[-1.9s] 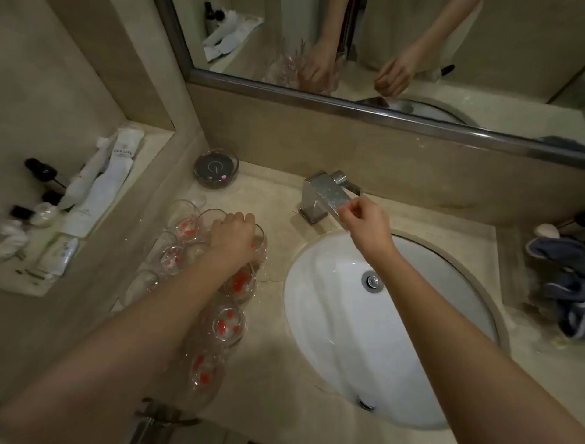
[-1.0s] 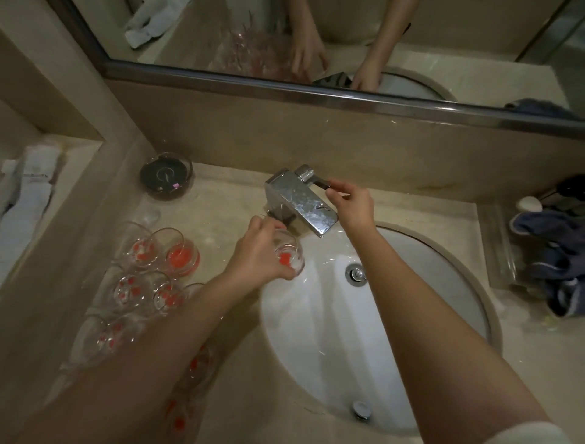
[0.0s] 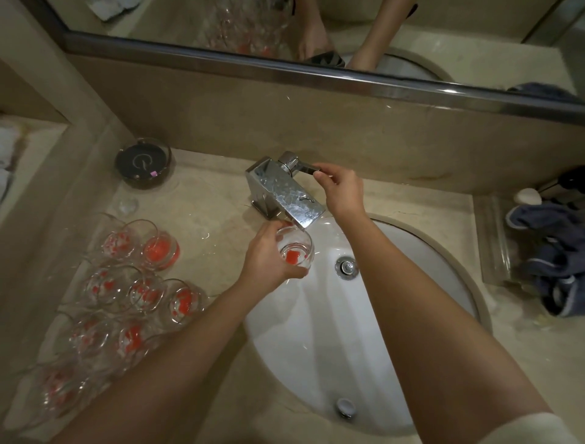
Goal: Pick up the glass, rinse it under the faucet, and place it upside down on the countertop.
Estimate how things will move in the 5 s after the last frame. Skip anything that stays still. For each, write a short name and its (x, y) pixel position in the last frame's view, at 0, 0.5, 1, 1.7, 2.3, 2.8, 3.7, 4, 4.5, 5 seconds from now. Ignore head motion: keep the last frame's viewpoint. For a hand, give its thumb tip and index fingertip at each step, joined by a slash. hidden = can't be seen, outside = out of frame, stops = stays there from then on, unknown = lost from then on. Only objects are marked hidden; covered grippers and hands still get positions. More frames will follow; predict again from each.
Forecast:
clear drinking glass: (293, 248) (297, 246) (303, 246) (320, 246) (321, 249) (321, 243) (323, 249) (326, 245) (321, 249) (320, 251)
left hand: (310, 269)/(290, 228) (312, 266)/(292, 226) (314, 261)/(297, 223) (315, 248)/(314, 241) (326, 245)/(335, 237) (319, 240)/(326, 233) (323, 248)/(331, 242) (320, 236)/(327, 235) (319, 242)/(324, 238) (320, 246)/(324, 241)
right hand: (318, 173)/(314, 166) (317, 171)/(313, 165) (328, 204)/(324, 214) (331, 238)/(324, 242) (326, 240)/(322, 240) (325, 247)/(325, 230) (325, 238)/(325, 237) (327, 247)/(330, 232) (325, 238)/(322, 238) (331, 237)/(321, 250)

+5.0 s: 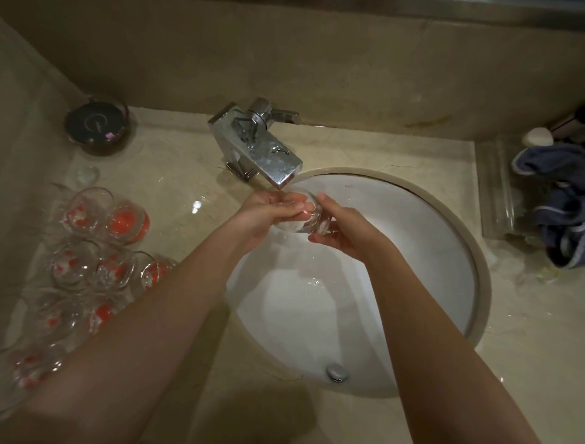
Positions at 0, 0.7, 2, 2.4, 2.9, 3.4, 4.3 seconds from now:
clear drinking glass: (303, 212) (304, 212) (295, 214) (290, 209) (294, 212) (291, 216) (289, 219)
left hand: (302, 207)/(306, 201) (310, 210)/(309, 191) (311, 191)/(292, 191) (298, 186)/(298, 190) (287, 188)/(296, 199) (284, 190)/(296, 206) (292, 194)/(291, 207)
right hand: (315, 196)/(305, 212) (319, 191)/(304, 212) (310, 193)/(304, 212) (300, 175)/(291, 202) (309, 185)/(283, 207) (300, 194)/(281, 211) (289, 191)/(276, 215)

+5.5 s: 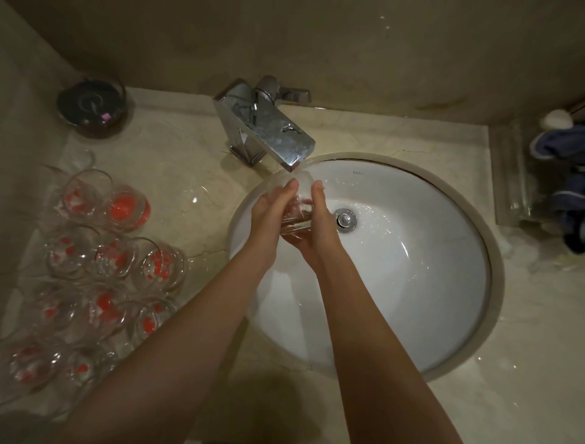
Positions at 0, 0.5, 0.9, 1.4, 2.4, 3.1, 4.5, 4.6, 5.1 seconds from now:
clear drinking glass: (296, 205) (290, 209) (291, 217) (293, 222) (408, 316) outside hidden hidden hidden
left hand: (301, 182)/(297, 193) (308, 199)/(284, 193) (302, 207)/(281, 197) (305, 209)/(283, 197) (430, 284)/(392, 261) outside (544, 236)/(565, 171) (463, 227)/(477, 160) (144, 274)/(136, 212)
right hand: (310, 180)/(281, 203) (323, 151)/(324, 145) (297, 108)/(309, 91) (306, 136)/(307, 118) (419, 267)/(403, 272) outside outside (530, 227)/(531, 155) (214, 259)/(175, 204)

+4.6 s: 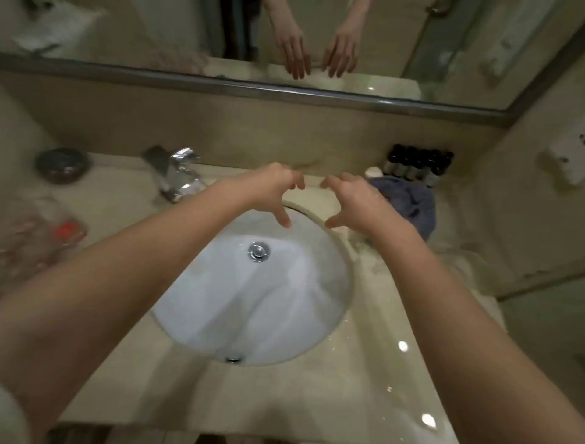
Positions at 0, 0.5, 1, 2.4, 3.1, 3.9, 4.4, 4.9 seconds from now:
clear drinking glass: (81, 265) (81, 265) (82, 259) (179, 232) (194, 237) (214, 225) (214, 224) (215, 219)
left hand: (289, 226)/(300, 188) (66, 260)/(72, 221) (92, 279)/(86, 241) (170, 219)/(176, 207) (190, 217)/(202, 218) (210, 209)/(210, 204) (212, 211)/(219, 215) (209, 211)/(217, 208)
right hand: (327, 224)/(323, 183) (121, 251)/(100, 214) (104, 268)/(90, 232) (198, 157)/(205, 153) (206, 154)/(204, 153) (228, 214)/(209, 227) (218, 210)/(220, 212) (224, 201)/(216, 220)

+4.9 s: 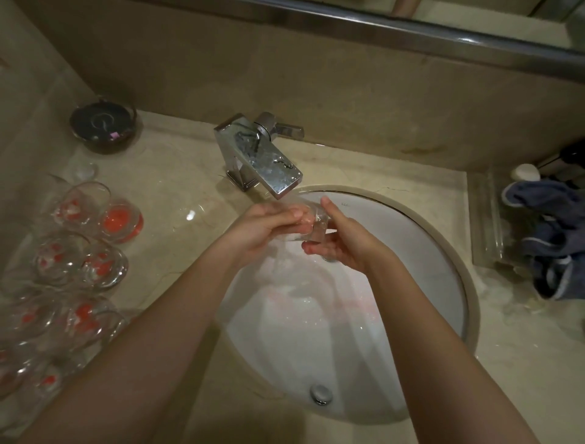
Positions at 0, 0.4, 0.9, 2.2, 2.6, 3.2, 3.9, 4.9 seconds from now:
clear drinking glass: (302, 222) (302, 223) (306, 230) (299, 225) (299, 229) (304, 230) (295, 218) (288, 225)
left hand: (299, 214)/(308, 210) (299, 213)/(308, 210) (303, 217)/(310, 214) (301, 219)/(306, 216) (303, 221)/(307, 216) (311, 228)/(310, 219) (303, 212)/(298, 200) (293, 200)/(279, 194)
right hand: (317, 201)/(303, 223) (316, 203)/(303, 226) (316, 210)/(305, 229) (308, 207)/(299, 223) (311, 211)/(302, 223) (317, 215)/(307, 227) (316, 210)/(301, 223) (309, 212)/(278, 225)

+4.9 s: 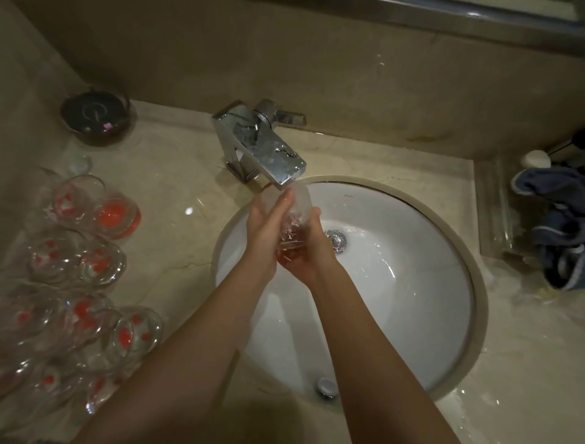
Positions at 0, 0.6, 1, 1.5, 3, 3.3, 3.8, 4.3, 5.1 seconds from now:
clear drinking glass: (291, 218) (288, 225) (283, 219) (283, 217) (287, 232) (285, 233) (288, 239) (297, 278) (517, 344)
left hand: (296, 192)/(281, 185) (283, 195)/(284, 195) (284, 190)/(287, 198) (272, 192)/(290, 199) (305, 229)/(288, 208) (301, 230)/(290, 212) (299, 224)/(290, 216) (306, 247)/(308, 267) (518, 378)/(525, 300)
right hand: (312, 203)/(280, 218) (300, 194)/(282, 221) (282, 186)/(270, 212) (289, 185)/(263, 206) (305, 135)/(320, 128) (288, 124)/(305, 112) (298, 173)/(315, 163) (305, 253)/(302, 273) (531, 368)/(551, 312)

